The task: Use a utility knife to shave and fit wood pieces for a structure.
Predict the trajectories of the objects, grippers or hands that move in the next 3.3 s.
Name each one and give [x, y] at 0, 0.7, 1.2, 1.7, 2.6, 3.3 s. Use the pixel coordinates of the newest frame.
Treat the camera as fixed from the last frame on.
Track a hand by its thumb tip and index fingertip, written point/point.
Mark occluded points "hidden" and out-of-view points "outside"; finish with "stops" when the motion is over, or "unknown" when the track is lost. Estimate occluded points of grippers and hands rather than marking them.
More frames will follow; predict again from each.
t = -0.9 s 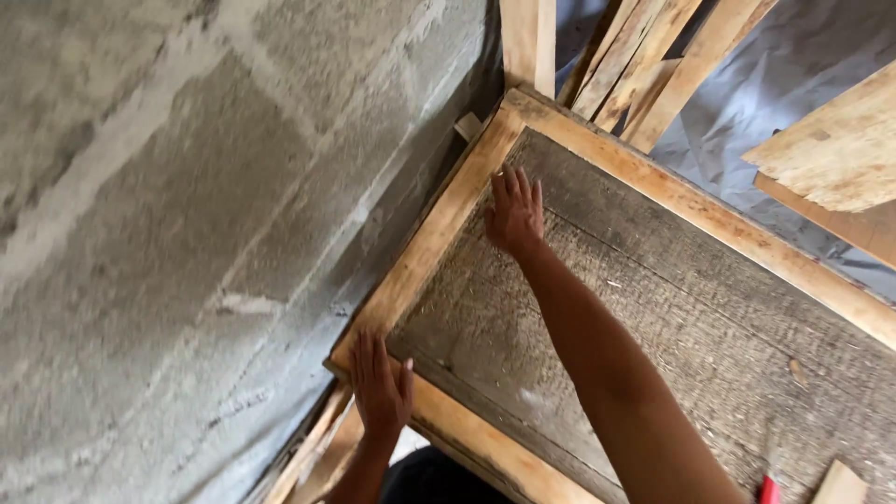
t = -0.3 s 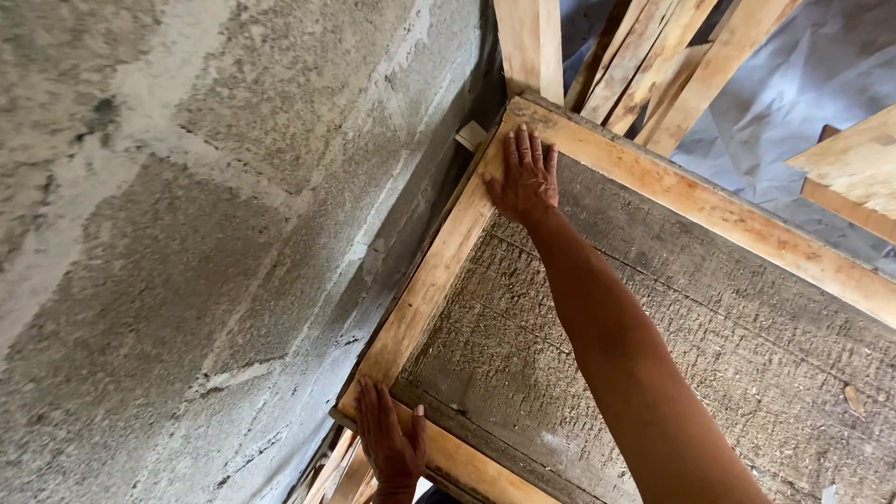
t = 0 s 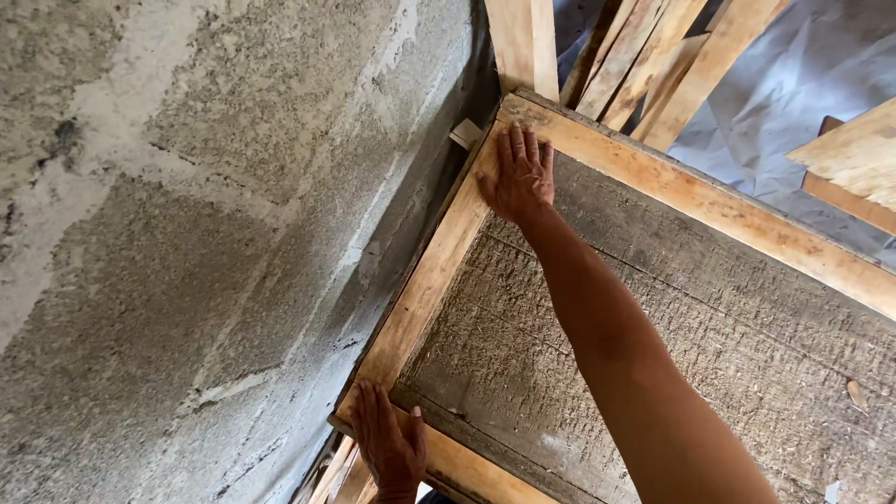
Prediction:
right hand: [479, 169]/[502, 128] [487, 168]/[510, 125] [488, 168]/[507, 123] [484, 164]/[503, 117] [493, 155]/[515, 116] [498, 154]/[523, 112]

